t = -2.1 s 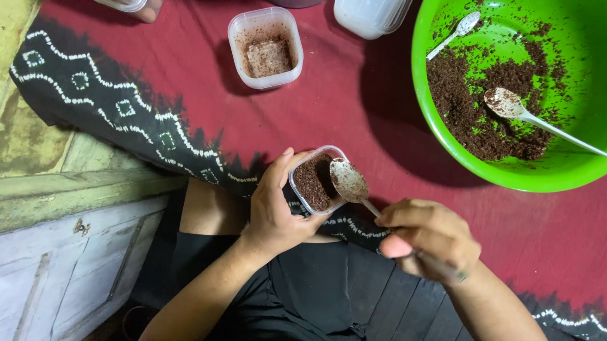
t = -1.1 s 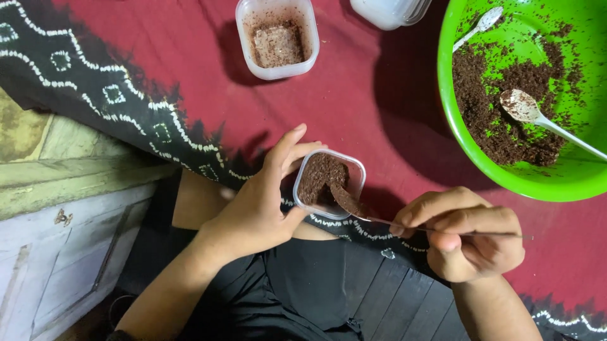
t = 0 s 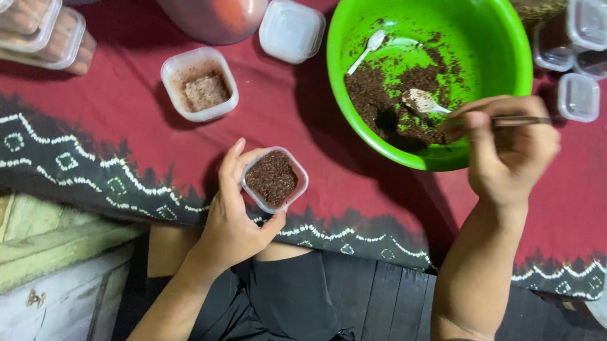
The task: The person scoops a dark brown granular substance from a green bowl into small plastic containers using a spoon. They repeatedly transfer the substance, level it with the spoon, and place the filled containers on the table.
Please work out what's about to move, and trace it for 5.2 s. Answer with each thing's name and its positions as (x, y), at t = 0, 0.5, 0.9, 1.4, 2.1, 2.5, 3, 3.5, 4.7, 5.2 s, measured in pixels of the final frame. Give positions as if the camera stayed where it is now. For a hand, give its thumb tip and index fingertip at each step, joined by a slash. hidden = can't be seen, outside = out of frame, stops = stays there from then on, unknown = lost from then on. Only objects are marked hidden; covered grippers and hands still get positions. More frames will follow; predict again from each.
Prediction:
small clear square container of brown crumbs: (274, 180) (275, 182) (271, 192) stops
metal spoon: (455, 124) (417, 147) stops
large white plastic spoon: (436, 108) (438, 111) (483, 94) (307, 216) (292, 199) (290, 200) (290, 201) (299, 199) (298, 202) (306, 201)
left hand: (283, 206)/(242, 142) (283, 208)/(240, 145) (274, 218)/(237, 145) (270, 225)/(238, 143) stops
right hand: (474, 107)/(482, 117) (457, 123)/(465, 108) (507, 100)/(503, 96) (338, 229)/(330, 220) (321, 206)/(307, 195) (317, 204)/(305, 197) (318, 199)/(307, 199) (314, 205)/(318, 200) (323, 208)/(317, 205) (332, 206)/(330, 204)

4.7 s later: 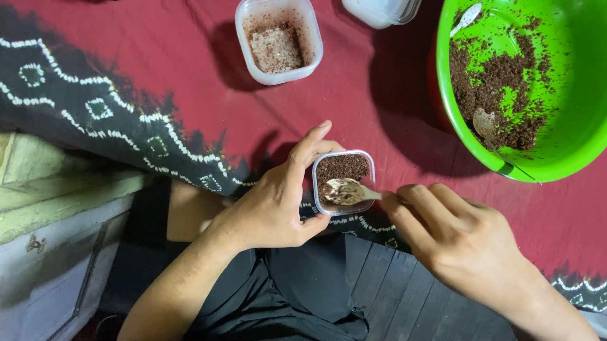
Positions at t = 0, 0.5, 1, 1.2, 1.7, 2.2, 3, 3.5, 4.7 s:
small clear square container of brown crumbs: (343, 182) (345, 184) (350, 187) (351, 189) (356, 205) (357, 201) (358, 202) (369, 211) outside
large white plastic spoon: (367, 193) (380, 195) (407, 207) (399, 220) (386, 220) (373, 207) (375, 205) (416, 229) (569, 77)
left hand: (328, 214)/(326, 125) (330, 212)/(324, 122) (369, 217)/(322, 155) (358, 221)/(326, 147) (373, 217)/(324, 167) (375, 218)/(321, 166) (379, 212)/(323, 163) (392, 223)/(334, 166) (565, 37)/outside
right hand: (400, 206)/(393, 202) (415, 208)/(413, 205) (464, 222)/(435, 219) (447, 248)/(421, 234) (405, 238)/(407, 240) (390, 235)/(390, 224) (401, 231)/(391, 216) (448, 262)/(438, 239) (595, 98)/(575, 89)

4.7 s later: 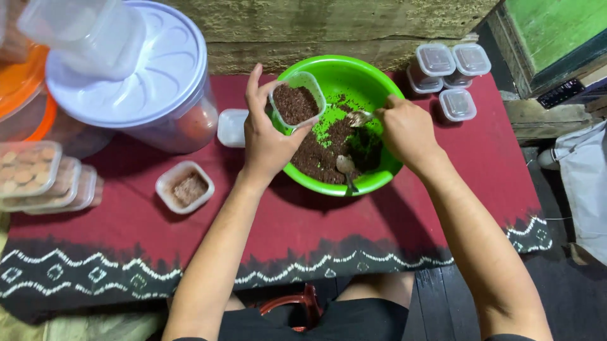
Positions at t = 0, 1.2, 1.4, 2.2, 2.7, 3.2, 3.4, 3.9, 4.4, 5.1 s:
small clear square container of brown crumbs: (297, 102) (315, 88) (301, 103) (303, 114) (285, 106) (285, 106) (287, 107) (289, 108) (300, 115) (300, 115)
large white plastic spoon: (370, 116) (344, 125) (361, 115) (334, 98) (356, 96) (319, 134) (324, 146) (345, 122) (337, 98) (332, 95)
left hand: (314, 119)/(253, 64) (330, 111)/(281, 47) (318, 125)/(269, 71) (321, 131)/(266, 88) (303, 121)/(248, 84) (302, 124)/(248, 83) (303, 123)/(250, 82) (305, 128)/(253, 83) (314, 135)/(265, 84) (316, 133)/(264, 84)
right hand: (390, 120)/(379, 119) (366, 122)/(350, 119) (375, 113)/(373, 111) (364, 109)/(354, 105) (372, 94)/(376, 101) (333, 131)/(327, 136) (338, 137)/(326, 141) (368, 112)/(359, 115) (362, 97)/(355, 94) (371, 93)/(351, 93)

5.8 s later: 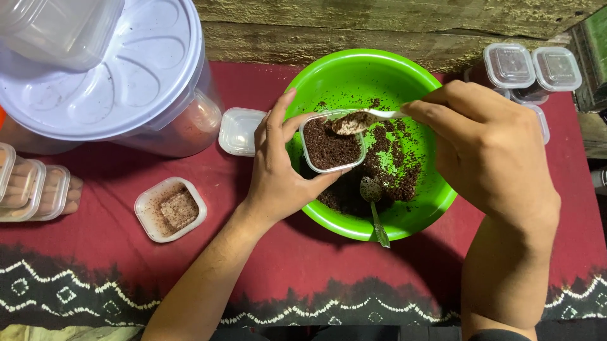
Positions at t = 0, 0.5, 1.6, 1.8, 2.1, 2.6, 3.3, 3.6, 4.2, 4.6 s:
small clear square container of brown crumbs: (333, 141) (321, 132) (321, 133) (328, 137) (325, 138) (288, 208) (267, 286) (262, 283) (261, 292) (261, 289)
metal spoon: (375, 211) (375, 211) (375, 211) (375, 211) (375, 211) (375, 211) (396, 213) (406, 216) (402, 212) (378, 252)
large white plastic spoon: (377, 116) (413, 110) (397, 129) (376, 111) (366, 109) (397, 163) (387, 162) stops
left hand: (347, 167)/(289, 95) (336, 154)/(275, 90) (336, 159)/(280, 90) (341, 160)/(286, 92) (344, 160)/(283, 93) (311, 231)/(228, 170) (285, 307)/(230, 247) (278, 310)/(227, 242) (279, 313)/(225, 252) (280, 308)/(222, 257)
right hand: (445, 111)/(407, 108) (474, 120)/(434, 107) (435, 120)/(423, 122) (422, 106)/(403, 106) (437, 104)/(401, 111) (432, 186)/(422, 176) (417, 219)/(406, 221) (456, 234)/(445, 228) (465, 236)/(457, 228) (451, 325)/(449, 302)

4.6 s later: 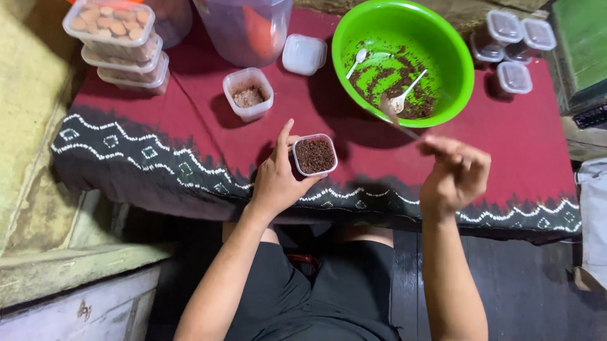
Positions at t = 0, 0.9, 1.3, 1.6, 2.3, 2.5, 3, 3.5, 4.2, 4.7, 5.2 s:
metal spoon: (406, 131) (331, 174) (335, 172) (325, 172) (327, 171) (321, 172) (322, 171) (332, 167) stops
right hand: (461, 156)/(458, 152) (347, 196)/(346, 202) (355, 197)/(355, 201) (341, 195)/(338, 197) (344, 195)/(341, 194) (336, 194)/(333, 194) (337, 183)/(332, 189) (349, 175)/(344, 184) (351, 180)/(344, 188) (346, 188)/(344, 189) (342, 188)/(339, 190)

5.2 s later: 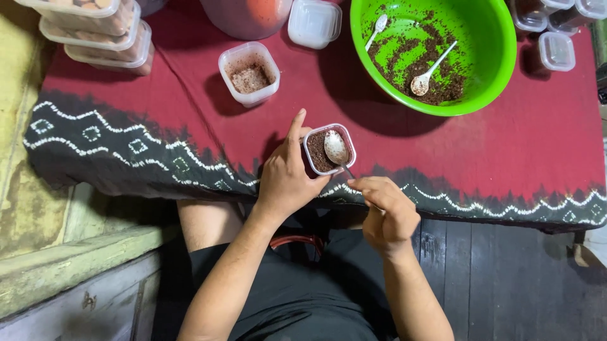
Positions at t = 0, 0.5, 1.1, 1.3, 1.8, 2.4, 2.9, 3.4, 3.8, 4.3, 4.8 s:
metal spoon: (347, 171) (347, 176) (348, 174) (345, 169) (352, 167) (351, 157) (349, 156) (339, 160) (338, 160) (345, 161) (340, 164)
left hand: (334, 168)/(302, 111) (333, 169)/(304, 111) (334, 172)/(306, 111) (324, 172)/(303, 108) (337, 172)/(299, 108) (324, 176)/(301, 107) (318, 175)/(303, 104) (319, 178)/(303, 102) (320, 179)/(303, 103) stops
right hand: (364, 196)/(359, 196) (373, 190)/(358, 196) (373, 186)/(358, 191) (375, 182)/(364, 189) (384, 180)/(371, 190) (386, 169)/(374, 177) (375, 165)/(369, 177) (361, 174)/(360, 180) (364, 185)/(363, 184) (381, 182)/(381, 185) (364, 185)/(365, 190)

